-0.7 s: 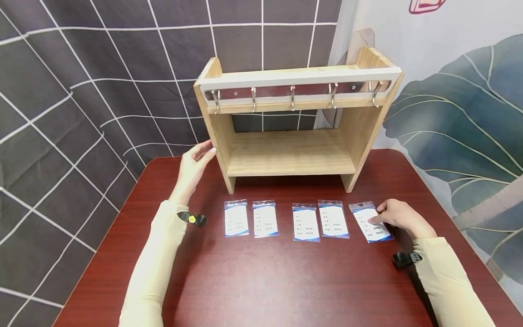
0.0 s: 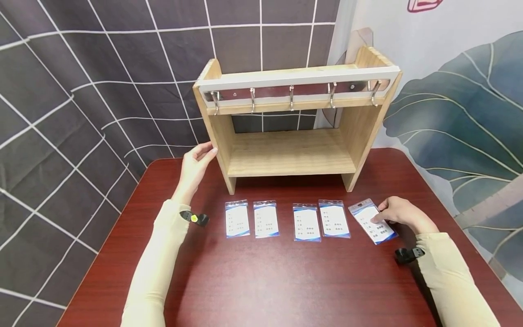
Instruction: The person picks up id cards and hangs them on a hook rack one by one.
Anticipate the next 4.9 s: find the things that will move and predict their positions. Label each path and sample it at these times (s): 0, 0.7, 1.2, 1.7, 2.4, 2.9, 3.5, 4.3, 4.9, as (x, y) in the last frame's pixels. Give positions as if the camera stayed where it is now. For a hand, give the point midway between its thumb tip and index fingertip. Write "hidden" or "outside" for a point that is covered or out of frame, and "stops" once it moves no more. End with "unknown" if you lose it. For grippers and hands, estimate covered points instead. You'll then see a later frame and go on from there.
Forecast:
blue and white ID card: (373, 223) (376, 222) (374, 219) (372, 216) (368, 210) (354, 198) (325, 179) (275, 156) (239, 151)
right hand: (383, 219) (380, 213) (376, 210) (373, 202) (371, 193) (359, 181) (330, 161) (286, 136) (247, 132)

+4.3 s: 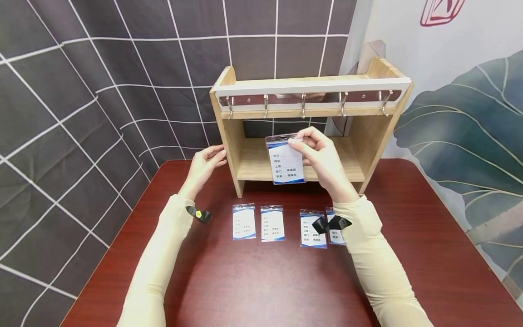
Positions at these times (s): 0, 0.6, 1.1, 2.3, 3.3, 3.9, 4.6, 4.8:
blue and white ID card: (285, 160) (251, 153) (239, 149) (233, 142) (235, 142) (233, 141) stops
right hand: (297, 141) (260, 135) (247, 130) (238, 120) (239, 118) (239, 120) (246, 129) (249, 133)

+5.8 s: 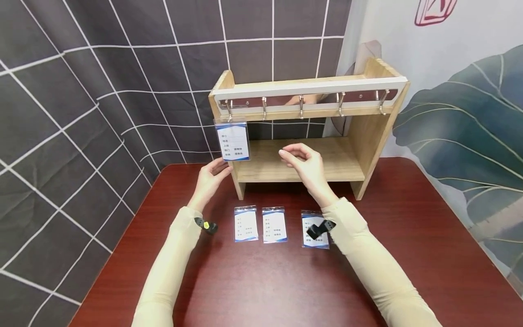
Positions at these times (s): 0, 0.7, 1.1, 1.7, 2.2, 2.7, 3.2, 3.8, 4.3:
right hand: (286, 150) (328, 166) (341, 176) (353, 199) (352, 211) (351, 215) (349, 218) (354, 223) (355, 224)

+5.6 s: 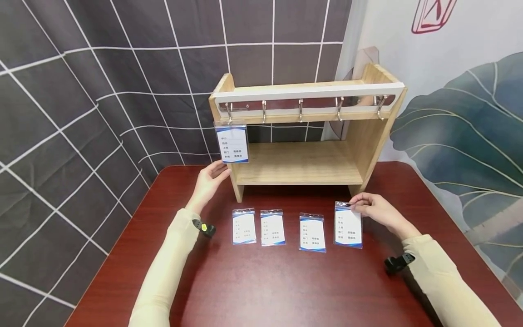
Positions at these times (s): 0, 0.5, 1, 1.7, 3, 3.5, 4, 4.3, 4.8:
blue and white ID card: (348, 225) (346, 219) (342, 208) (337, 178) (290, 148) (266, 151) (264, 150) (263, 146) (264, 144)
right hand: (356, 207) (355, 202) (351, 191) (348, 158) (298, 122) (273, 126) (270, 125) stops

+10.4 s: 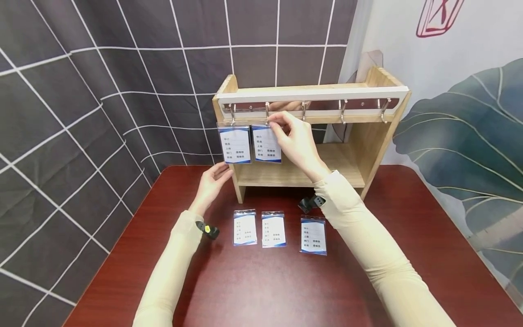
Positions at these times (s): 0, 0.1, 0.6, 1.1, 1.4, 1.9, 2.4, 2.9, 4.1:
right hand: (273, 120) (273, 121) (274, 121) (274, 121) (274, 121) (279, 123) (285, 130) (305, 151) (337, 210)

